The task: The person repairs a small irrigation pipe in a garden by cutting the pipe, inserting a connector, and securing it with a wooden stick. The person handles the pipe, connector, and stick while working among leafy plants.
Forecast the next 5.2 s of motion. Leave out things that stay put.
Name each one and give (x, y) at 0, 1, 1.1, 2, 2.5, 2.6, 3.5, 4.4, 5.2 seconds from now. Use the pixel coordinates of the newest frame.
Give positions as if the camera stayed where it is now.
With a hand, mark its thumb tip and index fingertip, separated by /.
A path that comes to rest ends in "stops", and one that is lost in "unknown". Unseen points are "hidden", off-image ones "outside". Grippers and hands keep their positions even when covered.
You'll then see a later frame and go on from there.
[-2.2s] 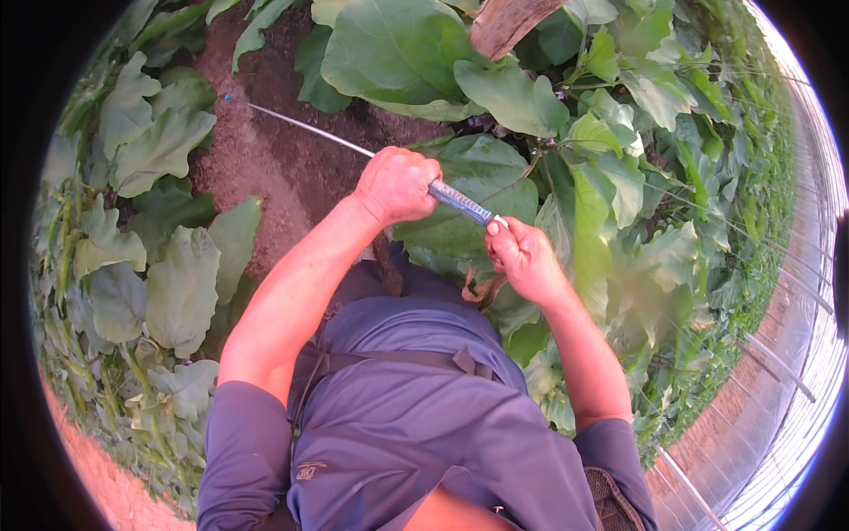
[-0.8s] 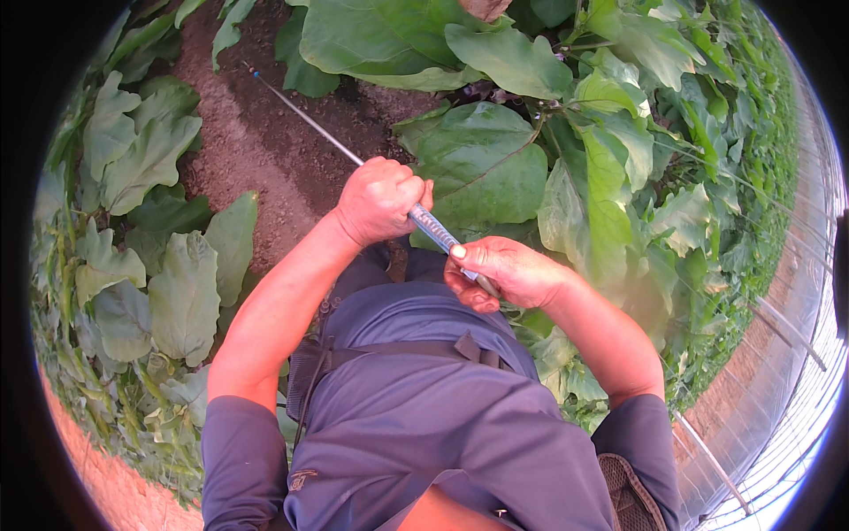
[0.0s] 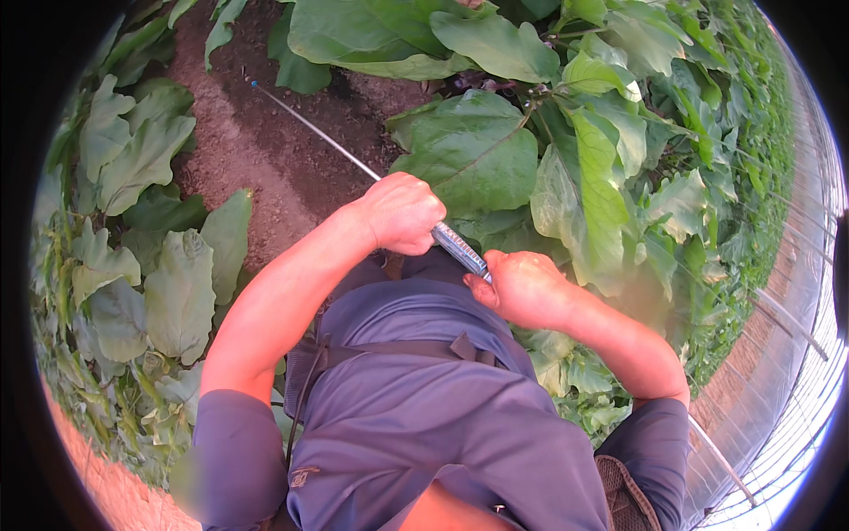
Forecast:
metal spray wand with blue ribbed handle: (371, 174) (397, 218) (399, 229) (442, 236) (472, 240) (468, 248) (497, 264) (516, 283) (520, 272)
white-grey screw cap: (487, 276) (507, 319) (497, 320) (513, 335) (533, 336) (529, 345) (546, 357) (560, 360) (566, 352)
left hand: (416, 231)/(410, 225) (456, 294)/(453, 290) (448, 293)/(447, 289) (481, 322)/(473, 310) (516, 326)/(523, 304) (514, 332)/(498, 311) (528, 358)/(527, 340) (537, 345)/(552, 329) (541, 336)/(558, 326)
right hand: (470, 282)/(499, 278) (487, 325)/(510, 323) (482, 323)/(505, 319) (506, 340)/(526, 335) (525, 341)/(534, 344) (523, 355)/(538, 350) (541, 368)/(554, 361) (547, 370)/(557, 367) (560, 366)/(584, 360)

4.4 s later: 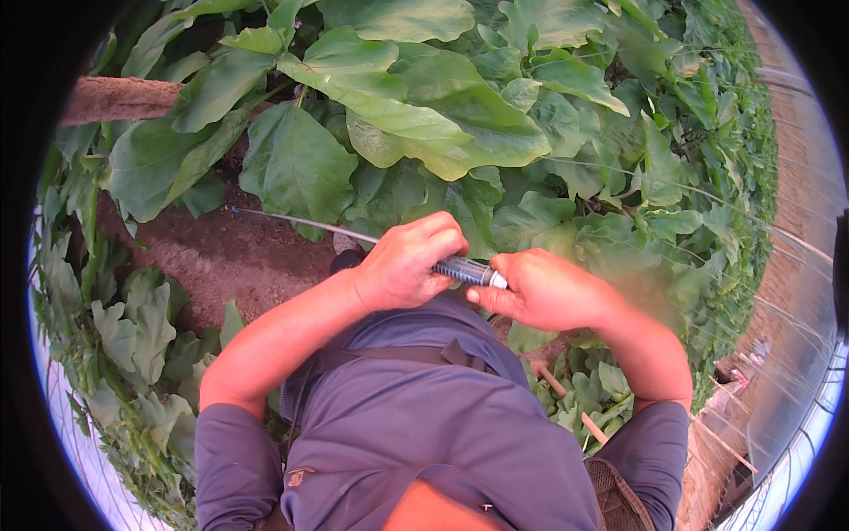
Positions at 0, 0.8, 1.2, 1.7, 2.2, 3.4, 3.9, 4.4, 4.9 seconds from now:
metal spray wand with blue ribbed handle: (369, 239) (358, 228) (362, 222) (371, 224) (386, 227) (389, 266) (388, 250) (409, 239) (400, 246)
tan flexible hose: hidden (519, 272) (522, 263) (526, 252) hidden (479, 266) (490, 300) (546, 277) (564, 310)
white-grey screw cap: (497, 280) (495, 268) (491, 253) (504, 243) (512, 250) (461, 305) (447, 278) (517, 265) (521, 287)
left hand: (457, 280)/(457, 253) (448, 269)/(456, 245) (453, 270)/(455, 245) (475, 257)/(461, 242) (475, 263)/(469, 245) (457, 307)/(475, 280) (433, 304)/(447, 263) (485, 273)/(502, 248) (492, 303)/(500, 274)
right hand: (479, 303)/(505, 288) (472, 293)/(520, 263) (467, 265)/(510, 268) (493, 261)/(527, 260) (489, 262)/(522, 255) (456, 313)/(452, 283) (468, 299)/(477, 279) (494, 266)/(522, 276) (514, 298)/(522, 272)

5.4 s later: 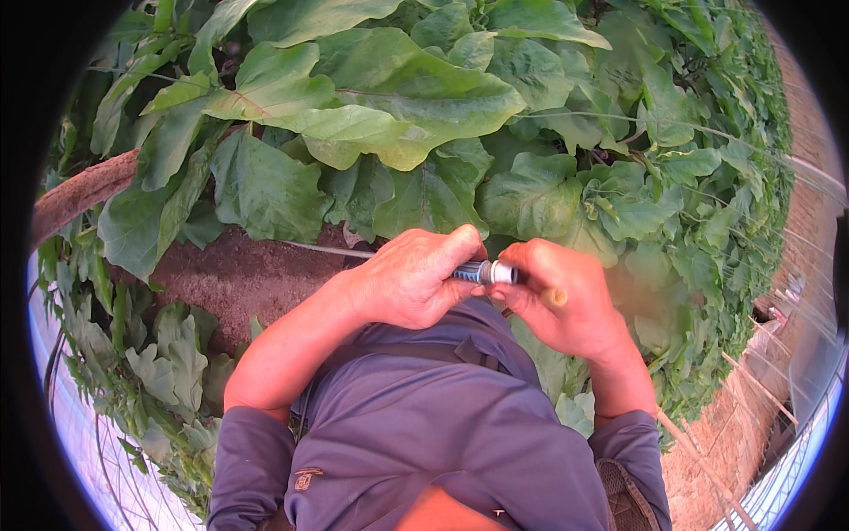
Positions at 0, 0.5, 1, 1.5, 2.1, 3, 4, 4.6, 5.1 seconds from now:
metal spray wand with blue ribbed handle: (367, 255) (365, 255) (368, 252) (369, 245) (385, 257) (363, 257) (328, 282) (331, 239) (243, 167)
tan flexible hose: (554, 297) (554, 296) (547, 294) (563, 291) (542, 308) (521, 265) (470, 248) (502, 250) (511, 238)
left hand: (481, 293)/(475, 261) (480, 293)/(472, 261) (481, 292)/(473, 259) (475, 285)/(479, 256) (453, 302)/(459, 263) (400, 254)/(391, 244) (251, 367)/(242, 346) (223, 287)/(221, 278) (271, 213)/(267, 220)
right hand: (494, 285)/(504, 263) (494, 290)/(502, 270) (489, 294)/(495, 257) (495, 285)/(503, 251) (486, 291)/(479, 252) (519, 193)/(511, 206) (440, 182)/(438, 198) (495, 179)/(477, 175) (498, 161)/(492, 164)

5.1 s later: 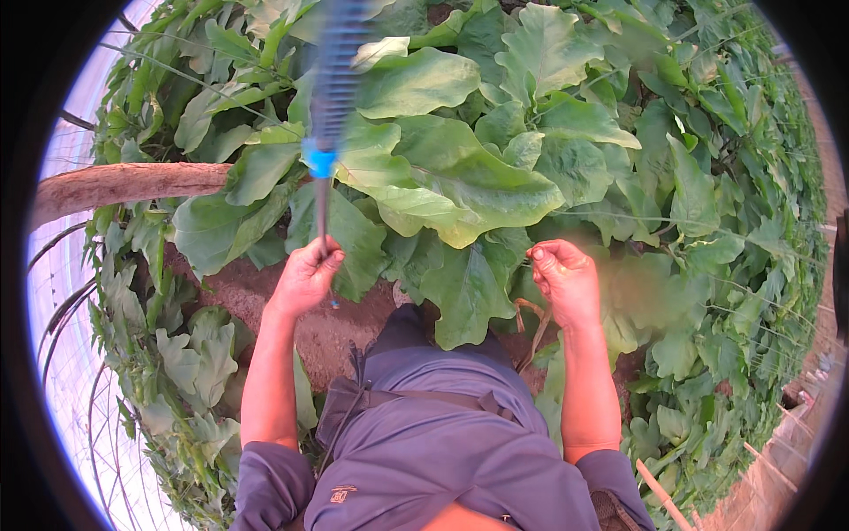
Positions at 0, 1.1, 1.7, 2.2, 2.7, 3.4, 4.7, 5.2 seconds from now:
metal spray wand with blue ribbed handle: (322, 212) (311, 410) (312, 423) (306, 429) (307, 430) (311, 425) (284, 424) (237, 406)
tan flexible hose: (537, 316) (468, 326) (447, 340) (416, 327) (412, 332) (408, 338) (376, 352) (328, 317)
white-grey screw cap: hidden (449, 318) (432, 326) hidden hidden hidden hidden hidden
small dark hose connector: (529, 255) (410, 321) (389, 335) (394, 337) (400, 333) (404, 336) (367, 356) (325, 321)
left hand: (339, 257)/(335, 263) (392, 334)/(401, 325) (382, 340)/(386, 325) (388, 347)/(387, 332) (397, 343)/(395, 329) (400, 345)/(403, 327) (351, 362)/(366, 341) (246, 331)/(276, 312)
right hand: (535, 248)/(530, 250) (414, 325)/(410, 313) (398, 334)/(400, 306) (405, 312)/(418, 295) (407, 320)/(417, 304) (406, 332)/(414, 310) (378, 350)/(386, 345) (327, 322)/(329, 322)

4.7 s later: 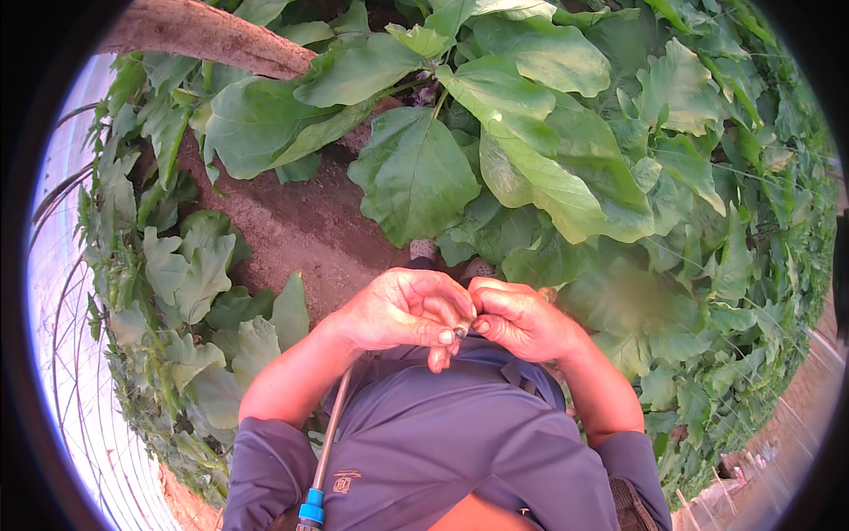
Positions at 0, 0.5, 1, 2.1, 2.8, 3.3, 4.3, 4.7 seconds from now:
metal spray wand with blue ribbed handle: (340, 401) (276, 372) (295, 370) (232, 331) (138, 221) (130, 186) (165, 227) (177, 308)
tan flexible hose: (464, 328) (421, 276) (409, 151) (302, 52) (283, 69) (272, 70) (309, 81) (302, 149)
small dark hose connector: (459, 332) (414, 280) (395, 122) (291, 46) (271, 63) (267, 69) (305, 82) (299, 151)
left hand: (448, 338)/(468, 317) (310, 272)/(355, 254) (335, 307)/(322, 285) (274, 275)/(275, 243) (154, 34)/(210, 10) (180, 31)/(222, 23) (206, 96)/(199, 81) (297, 160)/(291, 129)
right hand: (471, 327)/(474, 322) (422, 283)/(416, 281) (408, 128)/(405, 147) (295, 57)/(309, 59) (274, 76)/(288, 67) (268, 79)/(281, 82) (316, 59)/(310, 103) (302, 139)/(318, 172)

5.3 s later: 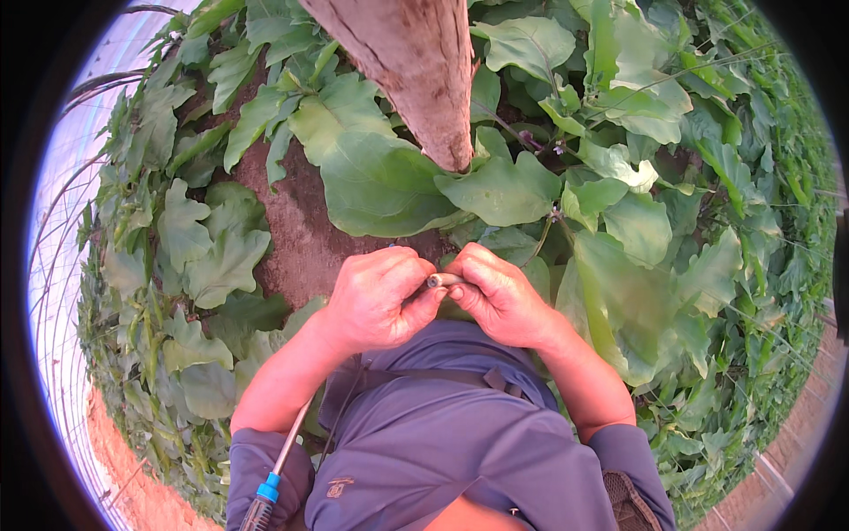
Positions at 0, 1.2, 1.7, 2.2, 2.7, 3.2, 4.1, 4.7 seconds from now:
metal spray wand with blue ribbed handle: (300, 418) (341, 395) (327, 403) (338, 401) (343, 402) (329, 406) (318, 391) (296, 344)
tan flexible hose: (447, 280) (455, 294) (459, 315) (484, 328) (495, 351) (484, 351) (407, 229) (421, 169)
white-grey screw cap: hidden hidden hidden (530, 339) (538, 360) (530, 323) (511, 253) hidden
small dark hose connector: (434, 280) (454, 289) (460, 314) (491, 333) (502, 355) (468, 301) (412, 215) (433, 158)
left hand: (439, 294)/(431, 275) (464, 331)/(489, 309) (445, 320)/(466, 312) (474, 331)/(489, 323) (490, 356)/(498, 345) (478, 357)/(481, 348) (411, 220)/(418, 221) (429, 166)/(427, 158)
right hand: (446, 292)/(445, 279) (461, 304)/(458, 283) (475, 320)/(463, 301) (497, 339)/(493, 321) (510, 360)/(502, 356) (495, 356)/(494, 358) (478, 235)/(485, 223) (474, 158)/(479, 127)

